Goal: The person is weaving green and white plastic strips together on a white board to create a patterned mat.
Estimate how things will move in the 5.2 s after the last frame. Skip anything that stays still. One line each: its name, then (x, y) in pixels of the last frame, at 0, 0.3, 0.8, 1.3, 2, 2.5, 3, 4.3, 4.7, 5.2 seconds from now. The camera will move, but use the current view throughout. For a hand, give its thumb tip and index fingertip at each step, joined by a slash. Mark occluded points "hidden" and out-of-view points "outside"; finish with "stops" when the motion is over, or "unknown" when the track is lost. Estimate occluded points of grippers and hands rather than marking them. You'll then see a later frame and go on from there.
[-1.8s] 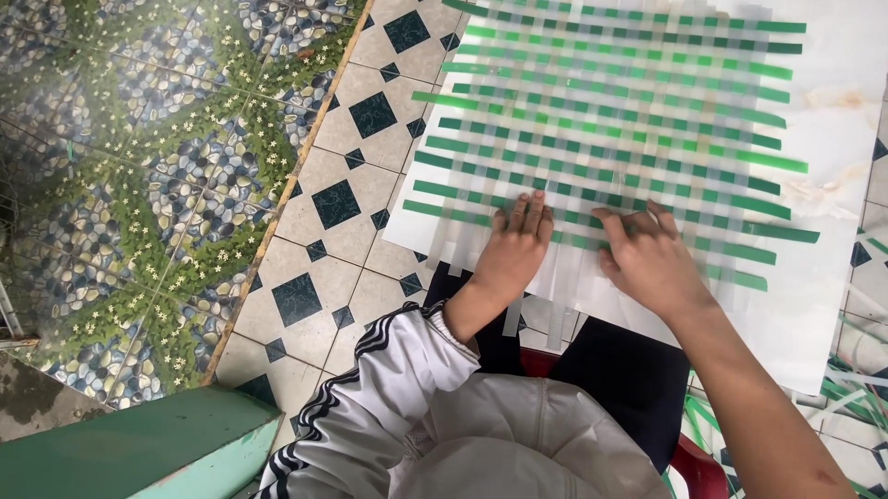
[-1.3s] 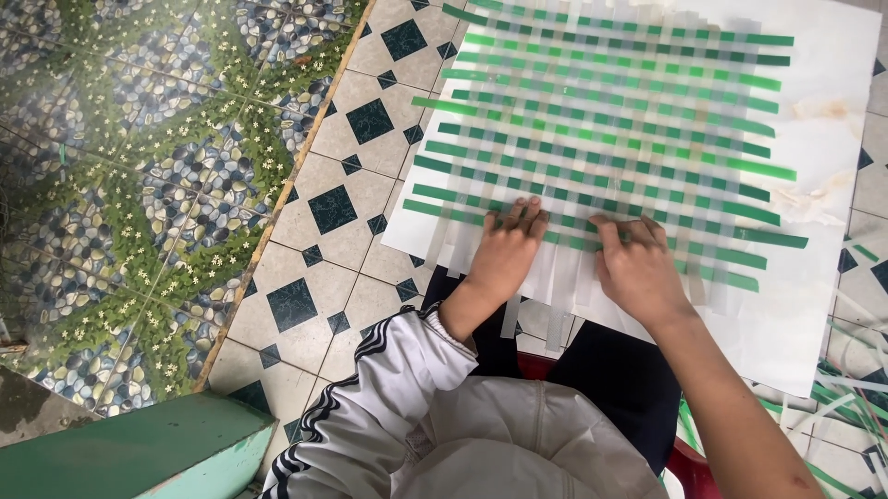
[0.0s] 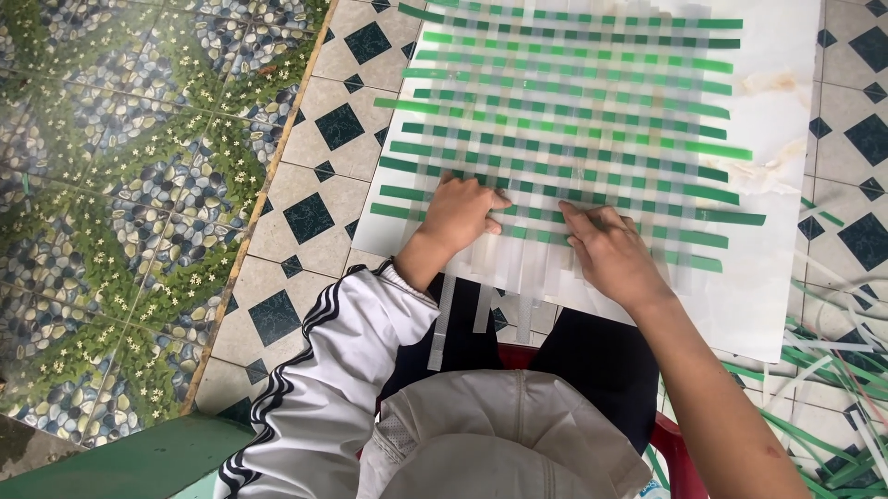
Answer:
left hand: (498, 225)/(505, 209) (498, 224)/(504, 210) (498, 226)/(504, 205) (497, 231)/(509, 206) (492, 231)/(508, 209) (493, 230)/(503, 207) (502, 213)/(519, 177) (490, 205)/(527, 186) (499, 237)/(536, 185) (489, 247)/(534, 185)
right hand: (576, 240)/(563, 209) (573, 241)/(564, 209) (572, 247)/(564, 206) (573, 248)/(560, 215) (571, 251)/(559, 210) (572, 248)/(560, 210) (559, 229)/(565, 166) (561, 229)/(565, 192) (553, 247)/(556, 191) (552, 257)/(548, 188)

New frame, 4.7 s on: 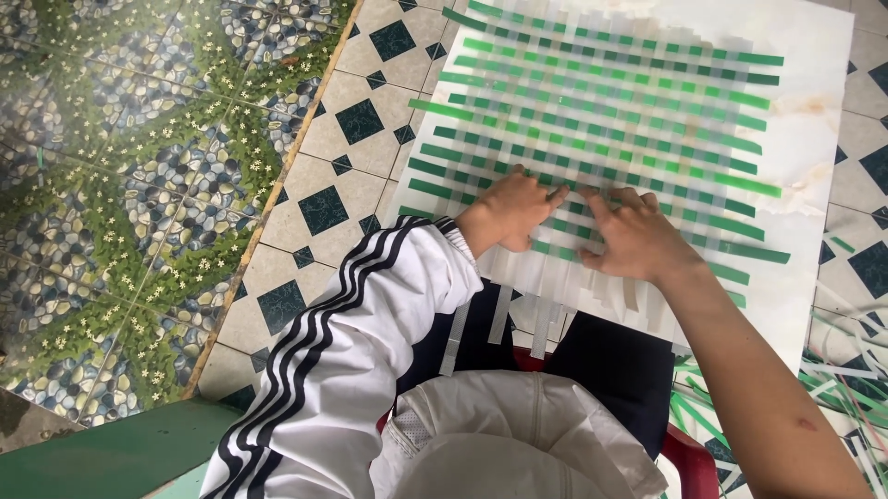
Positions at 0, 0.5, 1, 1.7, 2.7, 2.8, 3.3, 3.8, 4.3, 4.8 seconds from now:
left hand: (525, 239)/(565, 190) (514, 249)/(563, 191) (516, 241)/(564, 196) (516, 244)/(562, 195) (520, 244)/(563, 196) (521, 243)/(564, 195) (520, 243)/(562, 197) (531, 227)/(541, 176) (547, 212)/(550, 174) (555, 214)/(554, 164)
right hand: (580, 253)/(586, 197) (579, 262)/(579, 194) (594, 264)/(577, 198) (614, 245)/(592, 199) (595, 267)/(587, 197) (595, 266)/(586, 196) (597, 264)/(585, 197) (595, 239)/(596, 183) (605, 189)/(612, 165) (594, 162)/(635, 131)

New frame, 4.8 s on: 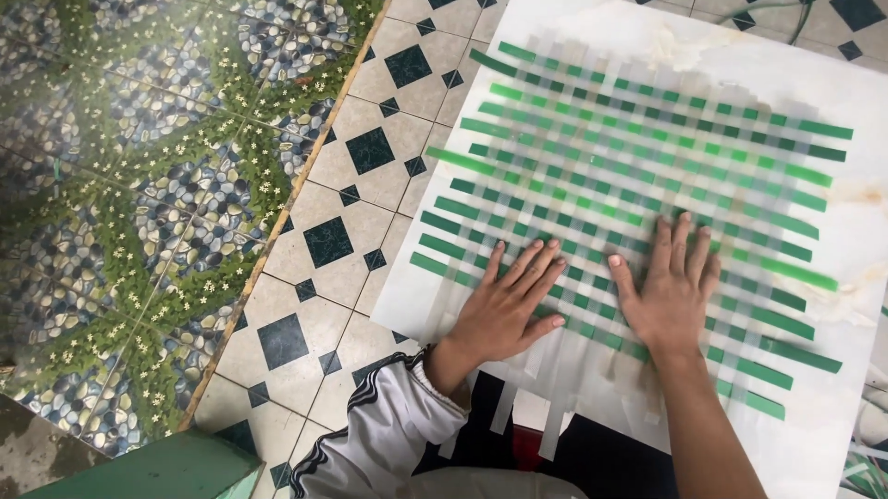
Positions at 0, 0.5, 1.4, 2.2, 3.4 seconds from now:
right hand: (613, 258)/(662, 223) (617, 260)/(680, 226) (625, 265)/(675, 235) (614, 270)/(657, 234) (619, 279)/(659, 242)

